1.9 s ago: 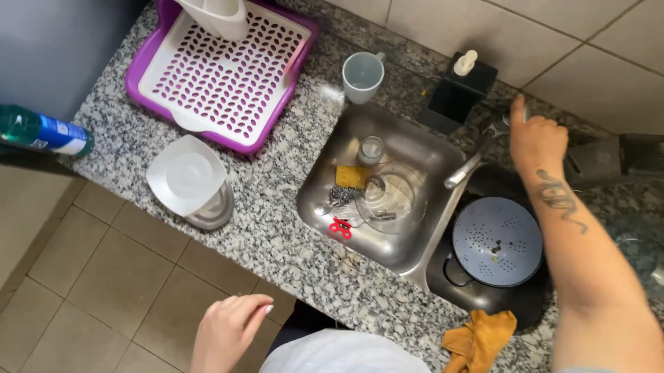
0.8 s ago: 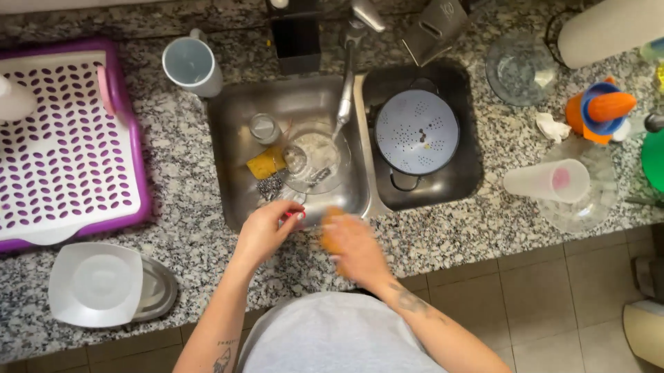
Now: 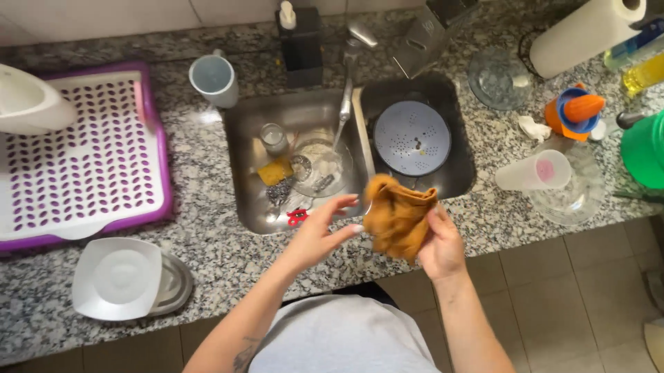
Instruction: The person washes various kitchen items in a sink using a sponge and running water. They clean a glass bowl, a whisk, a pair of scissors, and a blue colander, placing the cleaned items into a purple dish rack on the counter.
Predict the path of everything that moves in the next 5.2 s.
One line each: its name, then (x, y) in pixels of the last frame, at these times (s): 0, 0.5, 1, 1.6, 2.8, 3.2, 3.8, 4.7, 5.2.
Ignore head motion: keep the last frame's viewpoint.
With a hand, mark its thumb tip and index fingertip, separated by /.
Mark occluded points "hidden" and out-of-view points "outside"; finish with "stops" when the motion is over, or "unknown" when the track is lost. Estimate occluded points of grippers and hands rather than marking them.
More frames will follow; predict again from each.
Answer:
orange cloth: (398, 217) (360, 235) (336, 234) (347, 252) (339, 246) stops
yellow sponge: (275, 171) (275, 171) (275, 171) (275, 171) (276, 171) (270, 164) (304, 43) (332, 140) (323, 128)
left hand: (361, 232)/(358, 200) (356, 235)/(365, 224) (300, 229)/(312, 225) (294, 288)/(294, 268) (276, 192)/(269, 187) (268, 173)/(264, 166) (270, 12)/outside (269, 145)/(257, 112) (283, 175)/(274, 177)
right hand: (431, 205)/(423, 190) (380, 200)/(377, 191) (380, 234)/(376, 216) (404, 277)/(397, 250) (311, 158)/(309, 157) (279, 167)/(268, 159) (316, 32)/(315, 39) (327, 126)/(327, 123) (319, 123)/(322, 122)

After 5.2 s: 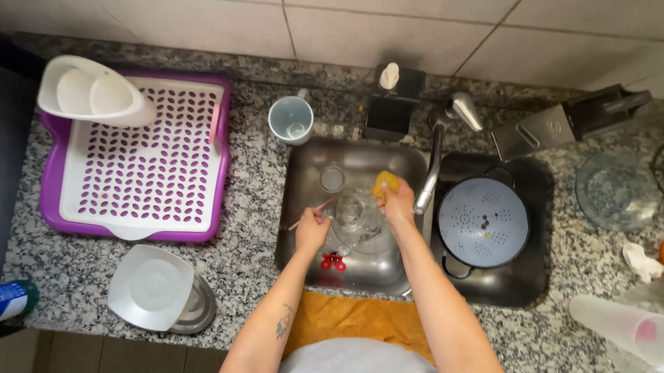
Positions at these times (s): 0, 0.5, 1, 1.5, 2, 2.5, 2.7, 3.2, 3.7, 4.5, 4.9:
yellow sponge: (385, 185) (370, 236) (346, 220) (340, 195) (372, 227) (403, 181) (393, 181) (373, 185) stops
clear glass bowl: (361, 220) (365, 219) (373, 210) (367, 248) (364, 196) (368, 217) (366, 226) (362, 214) (377, 224) (375, 235) (392, 222)
left hand: (329, 219)/(319, 217) (337, 239)/(328, 207) (338, 229)/(336, 185) (333, 241)/(341, 201) (350, 243)/(320, 203) (373, 257)/(375, 250) (352, 222)/(359, 218) (326, 194)/(332, 203) (423, 211)/(418, 192) (405, 244)/(410, 216) (366, 230)/(356, 199)
right hand: (383, 181)/(385, 179) (370, 241)/(366, 238) (353, 236)/(350, 228) (349, 211)/(343, 192) (363, 216)/(368, 215) (411, 188)/(407, 197) (401, 203)/(405, 196) (410, 218)/(390, 211) (419, 226)/(413, 219) (419, 214)/(405, 213) (439, 215)/(425, 204)

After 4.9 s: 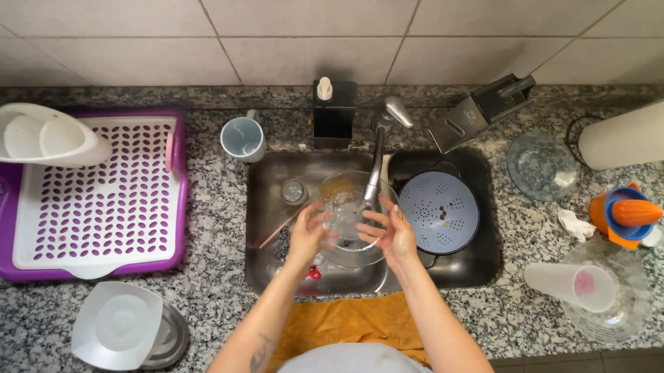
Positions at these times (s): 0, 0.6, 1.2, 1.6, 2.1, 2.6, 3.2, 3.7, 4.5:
clear glass bowl: (353, 219) (341, 223) (350, 225) (338, 225) (326, 230) (344, 222) (318, 223) (80, 229) (125, 201)
left hand: (329, 229)/(316, 202) (321, 241)/(313, 219) (342, 202)/(318, 204) (371, 234)/(371, 208) (294, 225)/(305, 229) (397, 230)/(399, 205) (285, 213)/(289, 212) (18, 266)/(40, 256) (246, 211)/(249, 212)
right hand: (392, 204)/(381, 197) (373, 202)/(370, 195) (385, 216)/(381, 214) (370, 211)/(370, 210) (356, 205)/(351, 209) (388, 209)/(382, 210) (345, 220)/(335, 226) (350, 234)/(347, 234) (345, 209)/(330, 200)

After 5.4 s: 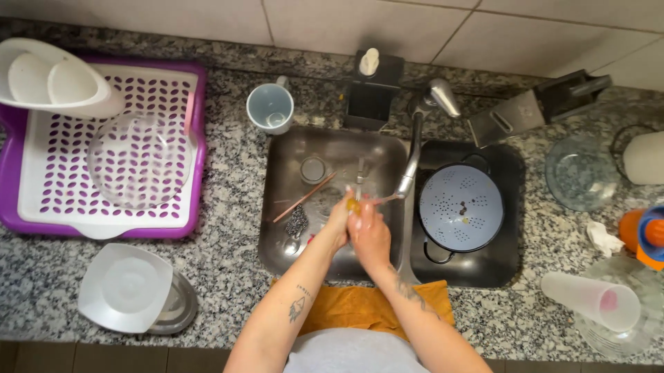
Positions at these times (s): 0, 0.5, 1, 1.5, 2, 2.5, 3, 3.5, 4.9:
yellow sponge: (354, 206) (376, 229) (354, 196) (354, 196) (354, 196) (354, 196) (360, 208) (359, 231) (381, 189)
metal wire whisk: (359, 186) (359, 181) (373, 203) (388, 192) (97, 143) outside (81, 66) stops
black-handled spoon: (350, 238) (350, 238) (350, 238) (350, 238) (350, 238) (350, 238) (351, 242) (349, 213) (374, 213)
left hand: (355, 188)/(367, 198) (374, 178)/(382, 201) (382, 209)/(382, 199) (389, 198)/(387, 174) (118, 137)/(134, 149) (98, 47)/(9, 9) (345, 249)/(348, 236) (348, 225)/(341, 217) (368, 214)/(370, 227)
right hand: (352, 214)/(362, 207) (387, 212)/(374, 208) (378, 199)/(367, 200) (443, 210)/(442, 206) (364, 169)/(356, 171) (371, 200)/(372, 199) (357, 223)/(358, 215) (362, 220)/(354, 222) (401, 163)/(380, 183)

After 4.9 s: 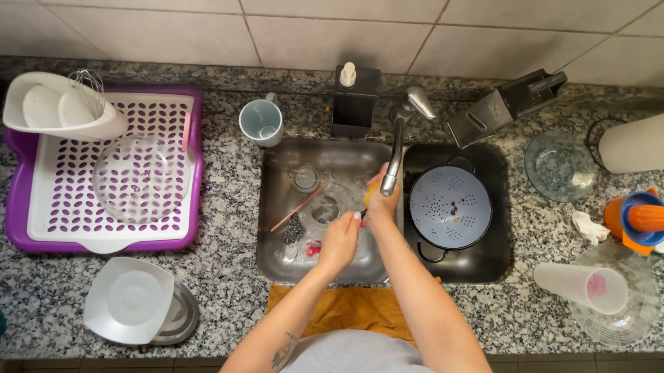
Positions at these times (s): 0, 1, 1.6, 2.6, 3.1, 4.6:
yellow sponge: (371, 193) (369, 222) (378, 236) (380, 195) (380, 207) (384, 184)
black-handled spoon: (363, 213) (371, 213) (382, 215) (29, 106) (23, 124) (23, 124)
left hand: (357, 215)/(361, 227) (363, 189)/(367, 188) (382, 200)/(374, 205) (104, 111)/(59, 86) (310, 238)/(310, 240) (376, 206)/(375, 223)
right hand: (385, 164)/(367, 184) (365, 211)/(365, 210) (392, 208)/(377, 238) (376, 178)/(367, 172) (379, 198)/(368, 187) (402, 168)/(374, 183)

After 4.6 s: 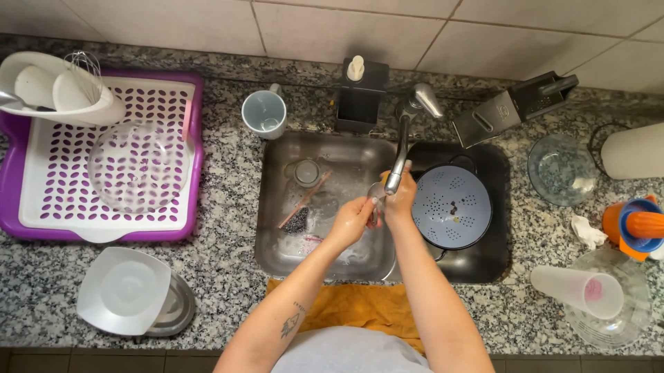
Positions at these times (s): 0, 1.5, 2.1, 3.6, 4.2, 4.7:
yellow sponge: (387, 179) (373, 192) (349, 225) (388, 199) (386, 204) (387, 209)
small red scissors: (313, 242) (313, 242) (339, 223) (361, 199) (362, 197) (372, 203)
left hand: (379, 201)/(378, 219) (314, 226)/(315, 227) (346, 217)/(336, 212) (356, 192)/(360, 199) (358, 197)/(358, 196) (363, 212)/(364, 205)
right hand: (408, 164)/(378, 177) (382, 181)/(377, 179) (340, 200)/(339, 216) (378, 200)/(385, 191) (384, 204)/(386, 199) (386, 214)/(391, 206)

